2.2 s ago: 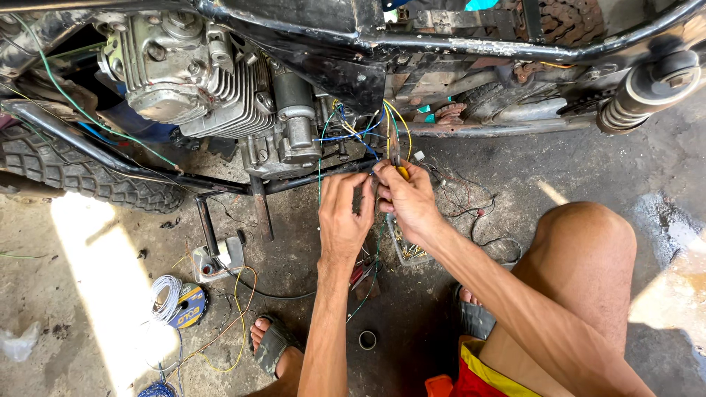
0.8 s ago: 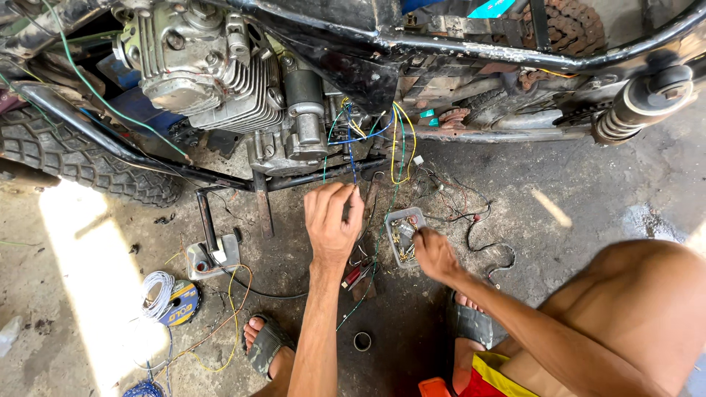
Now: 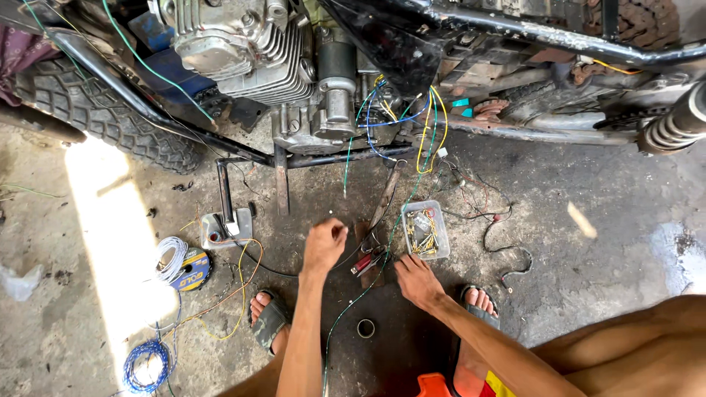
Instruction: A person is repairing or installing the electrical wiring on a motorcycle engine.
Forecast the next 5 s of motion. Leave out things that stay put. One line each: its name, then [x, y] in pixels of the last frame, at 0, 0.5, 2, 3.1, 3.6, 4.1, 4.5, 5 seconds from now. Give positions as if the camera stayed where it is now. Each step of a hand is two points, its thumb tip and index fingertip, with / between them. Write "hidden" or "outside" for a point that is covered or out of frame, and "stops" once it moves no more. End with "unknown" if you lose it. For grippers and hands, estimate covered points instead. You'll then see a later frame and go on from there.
yellow-handled pliers: [422, 268] [408, 300] stops
black-handled scissors: [372, 249] hidden [390, 218] [404, 228] [400, 230] stops
long black heat-shrink tubing: [272, 271] [272, 271] [294, 321] [287, 314] [286, 311] stops
left hand: [348, 233]/[346, 232] [397, 221]/[385, 215] [382, 246]/[385, 239] [344, 208]/[343, 203] stops
right hand: [399, 273]/[398, 269] [399, 267]/[384, 248] [383, 236]/[396, 217] [399, 242]/[414, 227] [396, 245]/[410, 229] stops

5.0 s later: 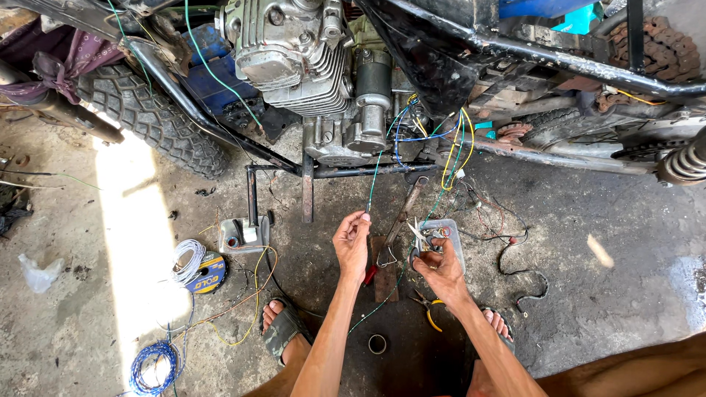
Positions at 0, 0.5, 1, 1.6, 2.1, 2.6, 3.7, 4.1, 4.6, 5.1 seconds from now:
black-handled scissors: [420, 239] [395, 265] [390, 270] [385, 291] [387, 297] [417, 280] [414, 257] [409, 242] stops
long black heat-shrink tubing: [309, 312] hidden hidden [306, 273] stops
clear plastic box of terminals: [441, 244] [441, 244] [441, 244] [441, 244] [441, 244] [441, 244] [462, 237] [481, 248] stops
left hand: [367, 217]/[365, 212] [381, 245]/[380, 241] [379, 250]/[378, 248] [373, 272]/[373, 270] [370, 281]/[373, 275] [381, 269]/[382, 265] [371, 263]/[375, 262] [369, 257]/[373, 255] stops
right hand: [414, 262]/[428, 246] [399, 278]/[399, 273] [389, 284]/[395, 284] [380, 302]/[388, 305] [384, 307]/[391, 310] [413, 282]/[415, 286] [430, 263]/[425, 257] [414, 249]/[412, 237] [418, 254]/[416, 246] [414, 255]/[414, 248]

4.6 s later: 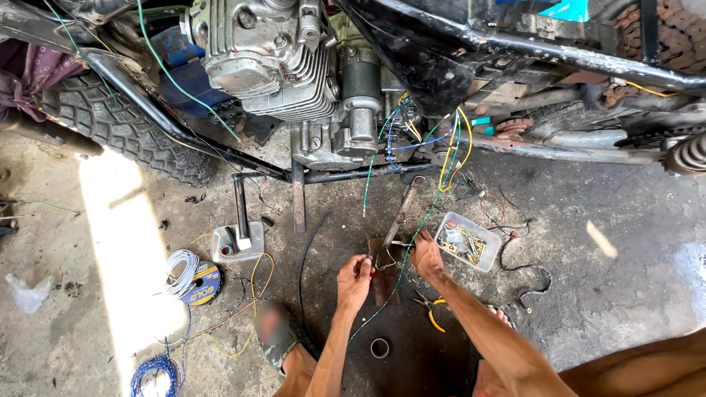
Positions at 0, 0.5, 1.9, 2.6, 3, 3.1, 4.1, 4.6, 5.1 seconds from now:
black-handled scissors: [407, 245] [410, 244] [406, 286] [431, 272] [427, 278] [429, 280] [426, 274] [439, 308] [448, 324]
long black heat-shrink tubing: [300, 276] [300, 276] [291, 290] [292, 294] [293, 291] [294, 290] [295, 296] [310, 314] [310, 314]
short black heat-shrink sleeve: hidden hidden hidden hidden hidden hidden hidden [380, 236] [365, 228]
left hand: [367, 262]/[371, 259] [369, 262]/[373, 259] [391, 252]/[394, 250] [387, 239]/[387, 234] [390, 242]/[390, 237] [390, 243]/[390, 238] [392, 244]/[393, 240] [381, 237]/[382, 233] [370, 232]/[367, 222]
right hand: [415, 252]/[413, 244] [411, 253]/[411, 246] [393, 265]/[395, 253] [440, 268]/[444, 261] [432, 276]/[440, 263] [429, 277]/[438, 264] [424, 269]/[438, 261] [444, 315]/[453, 307] [418, 275]/[425, 277]

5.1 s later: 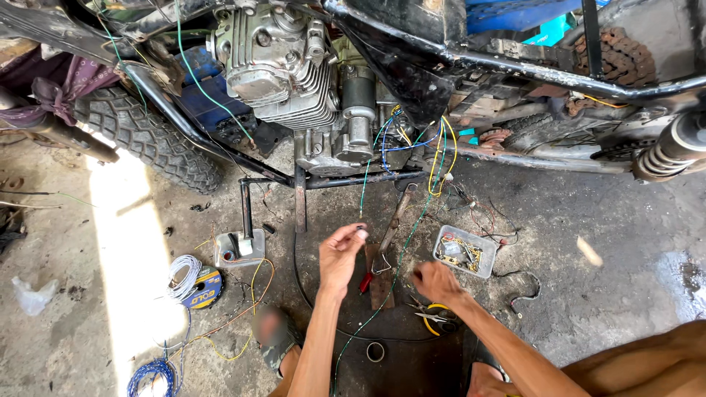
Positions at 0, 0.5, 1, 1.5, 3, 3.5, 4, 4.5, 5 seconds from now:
short black heat-shrink sleeve: [362, 228] [348, 224] [348, 223] [353, 225] [360, 223] [386, 216] [391, 217] stops
short green wire: [365, 180] [370, 176] [375, 173] [380, 172] [383, 174] [396, 176] stops
left hand: [366, 231]/[364, 222] [353, 228]/[350, 221] [356, 226]/[349, 218] [361, 226]/[355, 219] [367, 225]/[359, 216] [359, 233]/[353, 226] [386, 296]/[382, 292] [390, 230]/[381, 210] [390, 220]/[397, 216]
right hand: [412, 280]/[419, 283] [361, 205]/[361, 203] [363, 207]/[362, 206] [366, 209]/[367, 207] [367, 217]/[367, 215] [383, 211]/[384, 208] [389, 222]/[391, 216] [398, 213]/[393, 209] [399, 214]/[395, 210]

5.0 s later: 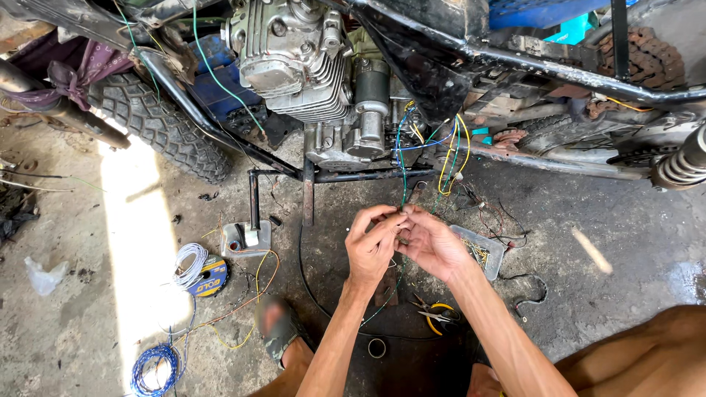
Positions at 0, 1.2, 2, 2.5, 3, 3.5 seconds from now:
short black heat-shrink sleeve: [402, 214] [441, 195] [459, 182] stops
red lighter: hidden [489, 228] [509, 192] [513, 197] stops
short green wire: [403, 176] [403, 161] [406, 147] [411, 146] stops
left hand: [398, 220]/[406, 216] [440, 193]/[444, 188] [454, 184]/[458, 176] stops
right hand: [408, 214]/[404, 210] [455, 221]/[452, 218] [471, 185]/[469, 178] [470, 186]/[467, 178] [472, 184]/[469, 177] [473, 190]/[473, 180]

